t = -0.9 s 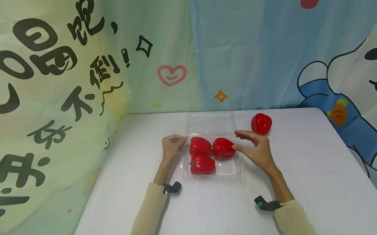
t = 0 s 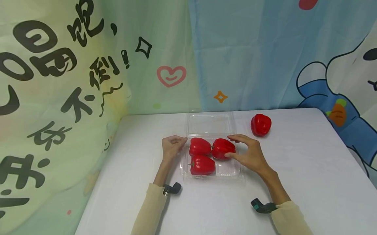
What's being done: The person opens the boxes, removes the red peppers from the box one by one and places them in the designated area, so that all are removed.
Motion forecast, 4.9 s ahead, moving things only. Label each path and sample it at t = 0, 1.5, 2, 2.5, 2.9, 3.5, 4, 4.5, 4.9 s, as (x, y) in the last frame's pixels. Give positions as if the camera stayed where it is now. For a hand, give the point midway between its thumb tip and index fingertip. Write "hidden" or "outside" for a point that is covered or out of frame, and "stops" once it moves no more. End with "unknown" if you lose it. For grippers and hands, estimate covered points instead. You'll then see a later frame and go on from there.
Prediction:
red bell pepper: (223, 149) (223, 148) (224, 148) (225, 147) (227, 146) (229, 145) (231, 144) (232, 143) (235, 143)
right hand: (231, 144) (225, 147) (226, 147) (228, 145) (230, 143) (231, 142) (234, 141) (235, 140) (237, 140)

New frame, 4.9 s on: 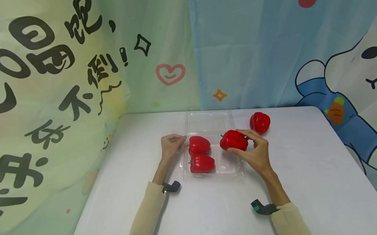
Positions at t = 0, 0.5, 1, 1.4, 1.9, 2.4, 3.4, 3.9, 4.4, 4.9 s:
red bell pepper: (234, 141) (236, 141) (238, 141) (240, 141) (243, 140) (246, 140) (254, 137) (259, 137) (261, 138) (262, 138)
right hand: (237, 138) (239, 137) (242, 137) (244, 137) (246, 138) (249, 137) (258, 133) (262, 134) (264, 135) (265, 135)

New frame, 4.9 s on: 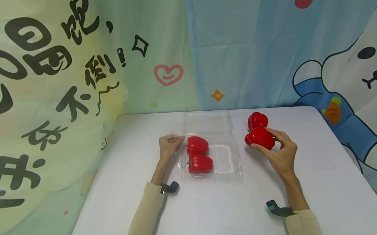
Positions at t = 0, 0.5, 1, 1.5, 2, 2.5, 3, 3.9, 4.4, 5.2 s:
red bell pepper: (260, 138) (262, 139) (264, 139) (266, 139) (270, 138) (277, 137) (283, 134) (281, 127) stops
right hand: (263, 135) (264, 135) (266, 135) (268, 134) (273, 133) (280, 131) (288, 127) (287, 122) (286, 122) (237, 134)

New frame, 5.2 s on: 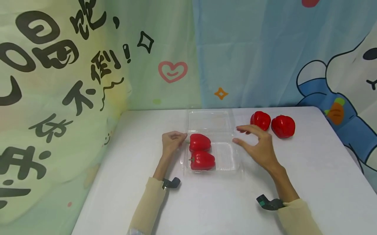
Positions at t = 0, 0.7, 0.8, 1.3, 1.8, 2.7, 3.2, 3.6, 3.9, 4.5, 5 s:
red bell pepper: (203, 161) (202, 160) (202, 160) (204, 160) (208, 159) (218, 154) (223, 152) (228, 148) (232, 146) (240, 143) (246, 143)
right hand: (240, 133) (207, 159) (207, 159) (207, 159) (210, 157) (222, 151) (228, 149) (233, 146) (238, 144) (247, 141) (253, 141)

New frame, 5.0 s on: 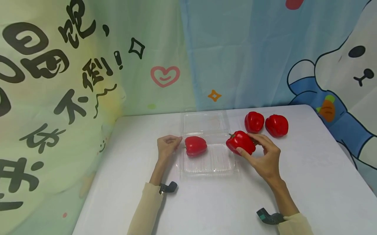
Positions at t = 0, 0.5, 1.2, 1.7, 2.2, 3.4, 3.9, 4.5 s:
red bell pepper: (240, 143) (246, 142) (250, 143) (253, 144) (256, 146) stops
right hand: (247, 141) (253, 139) (257, 139) (260, 139) (263, 140) (264, 142) (264, 142) (261, 144)

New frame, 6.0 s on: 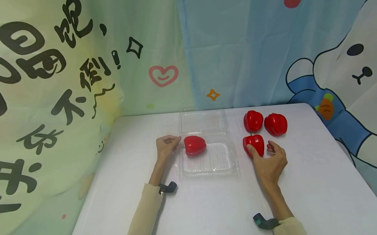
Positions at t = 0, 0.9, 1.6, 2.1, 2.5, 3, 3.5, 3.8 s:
right hand: (262, 142) (222, 141) (208, 143) (204, 143) (202, 144) (201, 143) (200, 146) (200, 147)

